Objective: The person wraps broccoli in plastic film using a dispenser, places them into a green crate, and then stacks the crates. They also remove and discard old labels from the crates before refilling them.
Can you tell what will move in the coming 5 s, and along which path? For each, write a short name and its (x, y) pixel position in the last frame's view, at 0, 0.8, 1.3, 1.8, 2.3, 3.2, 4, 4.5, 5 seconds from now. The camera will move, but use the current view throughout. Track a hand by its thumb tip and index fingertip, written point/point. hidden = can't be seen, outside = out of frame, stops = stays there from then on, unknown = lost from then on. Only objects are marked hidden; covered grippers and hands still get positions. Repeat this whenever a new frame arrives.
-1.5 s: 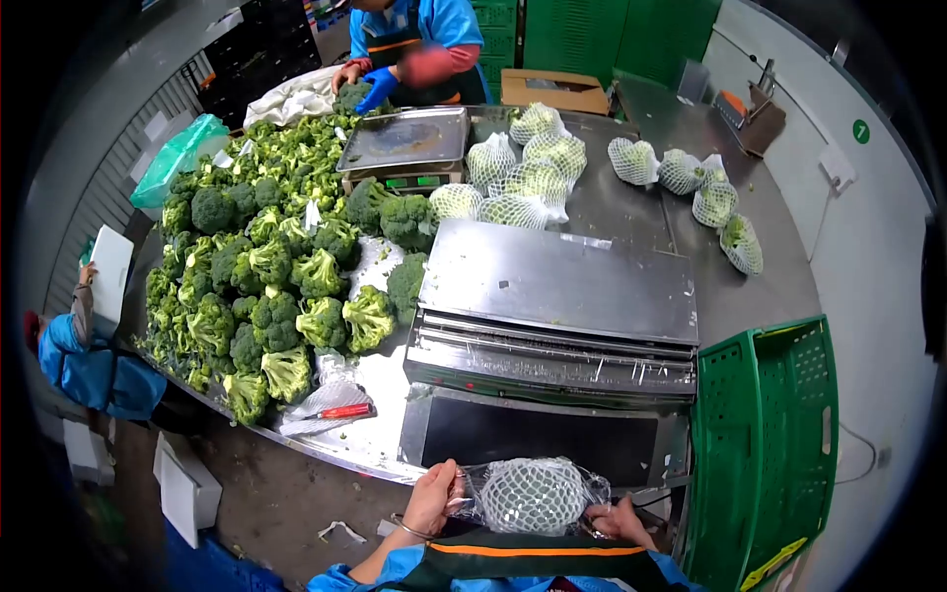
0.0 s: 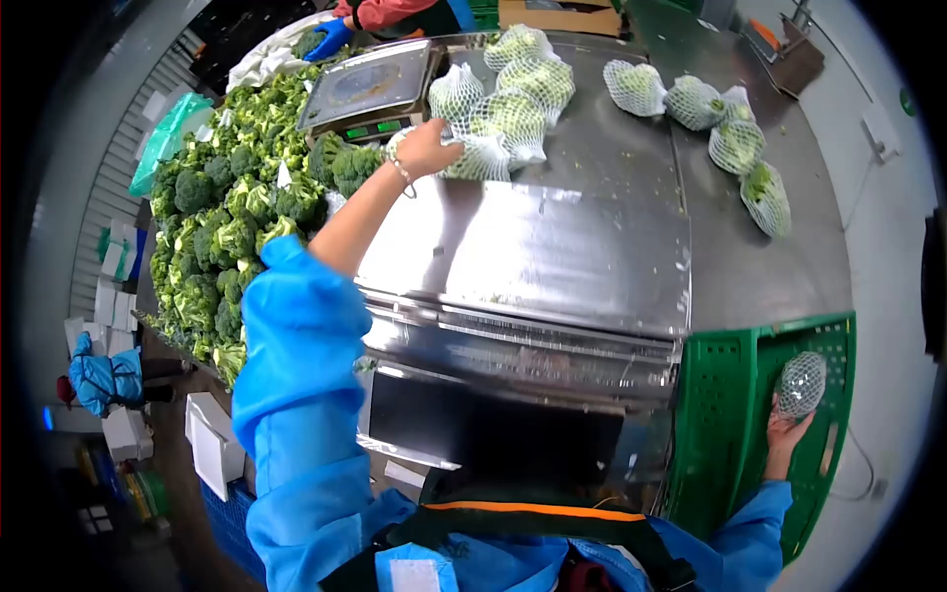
broccoli in white foam net: (800, 385) (798, 351) stops
broccoli in white foam net: (473, 157) (497, 151) (521, 264) (521, 264) (511, 256) (470, 474) (555, 509) (800, 409) hidden
clear plastic film: (511, 355) (511, 355) (523, 346) (516, 363) (564, 256) (541, 410) (602, 467) (514, 364) (514, 364)
left hand: (468, 157)/(449, 125) (462, 124)/(471, 139) (420, 332)/(391, 321) (274, 331)/(289, 363) (475, 288)/(482, 185) (401, 431)/(418, 440) (533, 468)/(546, 462) (617, 427)/(620, 395) (320, 210)/(314, 194)
right hand: (813, 406)/(794, 392) (666, 300)/(697, 244) (624, 372)/(645, 377) (788, 393)/(782, 387) (566, 267)/(567, 214) (565, 445)/(566, 423) (601, 470)/(604, 441) (816, 429)/(800, 410) (766, 213)/(770, 196)

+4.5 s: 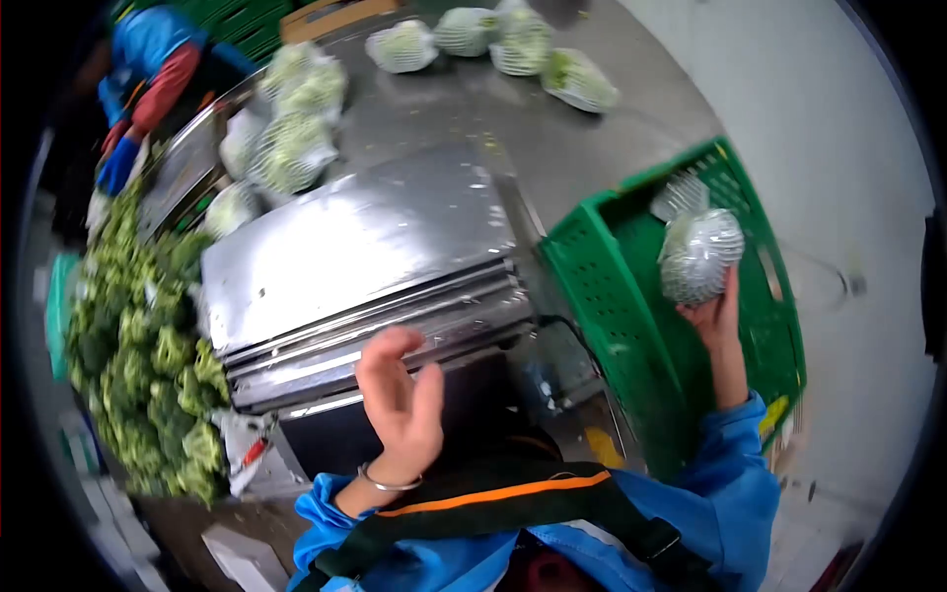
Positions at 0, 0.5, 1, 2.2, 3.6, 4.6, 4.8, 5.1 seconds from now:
broccoli in white foam net: (700, 256) hidden hidden hidden hidden (644, 214) stops
broccoli in white foam net: (232, 210) (232, 210) (227, 222) (254, 300) (363, 464) (458, 513) (726, 290) (642, 249)
clear plastic film: (400, 343) (400, 343) (400, 343) (402, 376) (441, 374) (544, 431) (384, 350) (384, 350)
left hand: (433, 377)/(402, 346) (163, 309)/(154, 299) (190, 400)/(182, 394) (230, 459)/(244, 479) (328, 474)/(345, 469) (415, 490)/(421, 435) (435, 435)/(431, 389) (346, 298)/(338, 271)
right hand: (732, 267)/(705, 256) (518, 85)/(528, 68) (232, 231)/(226, 192) (505, 421)/(510, 416) (479, 445)/(468, 438) (605, 455)/(560, 429) (770, 315)/(731, 274) (671, 244)/(641, 243)

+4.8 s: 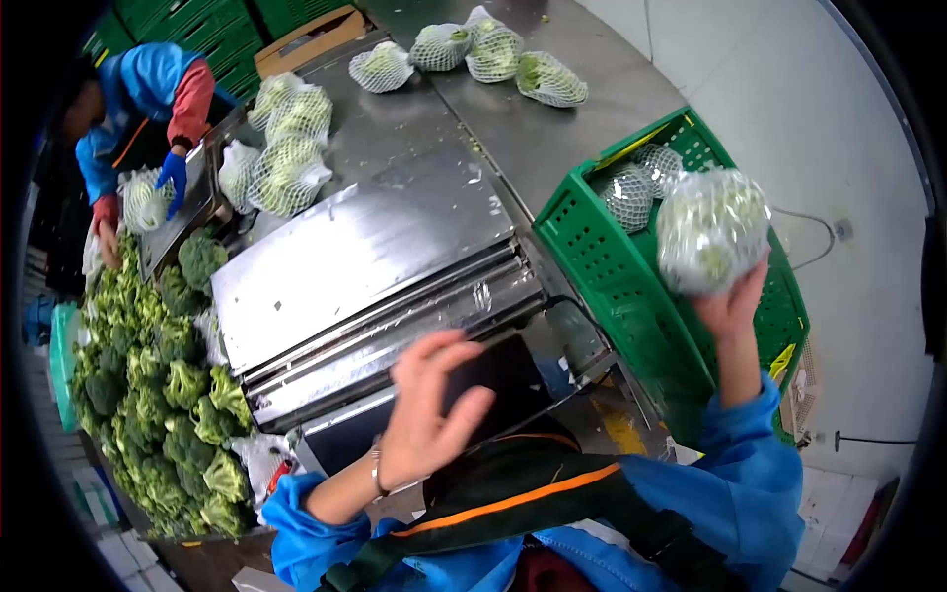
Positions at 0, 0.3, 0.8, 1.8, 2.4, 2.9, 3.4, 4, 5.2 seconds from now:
broccoli in white foam net: (712, 229) (631, 220) hidden hidden hidden hidden hidden hidden hidden
broccoli in white foam net: (145, 200) (145, 200) (145, 200) (145, 200) (228, 206) (309, 287) (313, 281) (332, 252) (486, 471)
clear plastic film: (400, 348) (400, 348) (400, 348) (400, 348) (400, 348) (400, 348) (411, 347) (388, 271) (497, 468)
left hand: (475, 396)/(466, 350) (374, 280)/(365, 255) (517, 205)/(527, 173) (200, 221)/(199, 222) (202, 220)/(198, 218) (278, 314)/(248, 277) (289, 433)/(299, 450) (303, 288)/(275, 220) (405, 484)/(414, 486)
right hand: (756, 248)/(714, 219) (657, 212)/(630, 217) (588, 199)/(587, 187) (276, 214)/(272, 194) (226, 195)/(243, 170) (352, 209)/(361, 192) (505, 343)/(522, 344) (378, 256)/(346, 209) (530, 425)/(529, 433)

